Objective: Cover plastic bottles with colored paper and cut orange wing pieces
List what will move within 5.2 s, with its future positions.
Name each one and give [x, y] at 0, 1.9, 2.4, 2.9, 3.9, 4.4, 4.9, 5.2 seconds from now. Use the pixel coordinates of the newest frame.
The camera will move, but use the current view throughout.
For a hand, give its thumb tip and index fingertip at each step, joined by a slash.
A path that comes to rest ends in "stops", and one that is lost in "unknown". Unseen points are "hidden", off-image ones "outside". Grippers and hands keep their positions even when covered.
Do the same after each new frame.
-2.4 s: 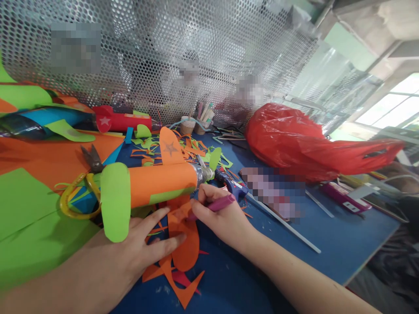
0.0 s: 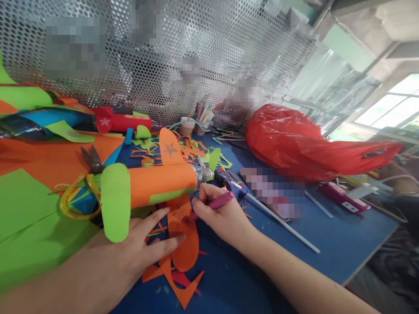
right hand: [195, 203]/[207, 208] [200, 203]/[211, 208] [202, 186]/[210, 201] [193, 191]/[202, 201] [195, 197]/[206, 205] stops

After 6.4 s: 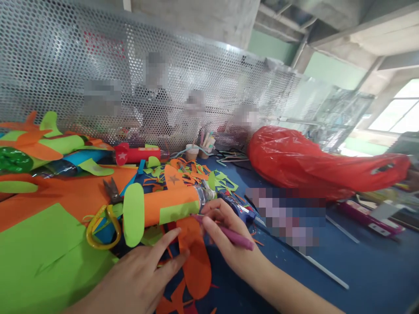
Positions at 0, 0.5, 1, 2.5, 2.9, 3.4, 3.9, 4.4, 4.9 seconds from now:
purple marker pen: [227, 233] [221, 219] [203, 193] [203, 200] [200, 202] [201, 202] [203, 200] [205, 196] [207, 191]
orange paper-covered bottle airplane: [170, 206] [170, 211] [163, 200] [174, 205] stops
left hand: [146, 275]/[188, 254] [167, 273]/[187, 253] [164, 229]/[160, 183] [168, 214]/[166, 194] stops
right hand: [203, 215]/[202, 220] [205, 212]/[199, 200] [191, 187]/[188, 188] [183, 189]/[197, 198] [177, 193]/[192, 200] [181, 198]/[193, 204] [189, 194]/[199, 199] [188, 186]/[199, 194] [192, 178]/[203, 190]

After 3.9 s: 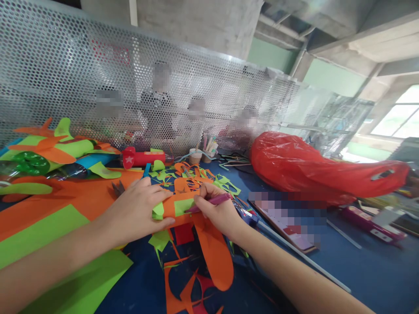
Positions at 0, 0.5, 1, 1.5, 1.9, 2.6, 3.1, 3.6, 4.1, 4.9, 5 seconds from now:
purple marker pen: [209, 203] [210, 200] [213, 195] [214, 195] [211, 197] [218, 192] [213, 195] [224, 187] stops
right hand: [195, 197]/[205, 202] [194, 190]/[205, 198] [198, 182]/[208, 194] [198, 186]/[209, 194] [194, 190]/[206, 197] [204, 187]/[216, 193] [197, 186]/[209, 194] [206, 176]/[212, 189] [203, 184]/[213, 190] [206, 188]/[216, 192] [207, 186]/[216, 191]

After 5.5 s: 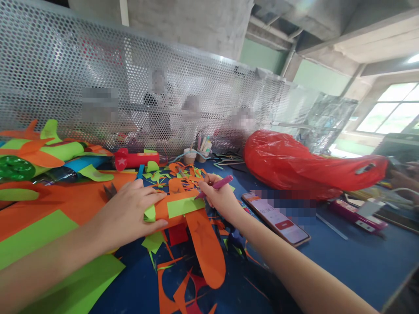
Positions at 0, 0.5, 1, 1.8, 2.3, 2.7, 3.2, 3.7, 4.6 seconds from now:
purple marker pen: [215, 187] [220, 184] [199, 200] [196, 202] stops
right hand: [198, 182]/[206, 188] [203, 176]/[214, 185] [184, 187]/[194, 197] [179, 192]/[193, 199] [179, 193]/[192, 200] [181, 192]/[193, 199] [182, 191]/[193, 198] [181, 191]/[194, 199] [180, 194]/[193, 202]

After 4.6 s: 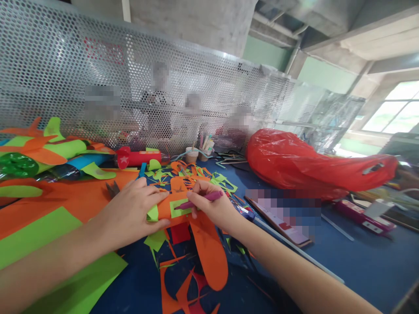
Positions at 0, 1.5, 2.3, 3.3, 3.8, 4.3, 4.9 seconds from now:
right hand: [183, 193]/[195, 201] [186, 187]/[197, 200] [182, 198]/[194, 199] [181, 201]/[193, 201] [181, 202]/[194, 201] [184, 196]/[195, 198] [184, 196]/[194, 198]

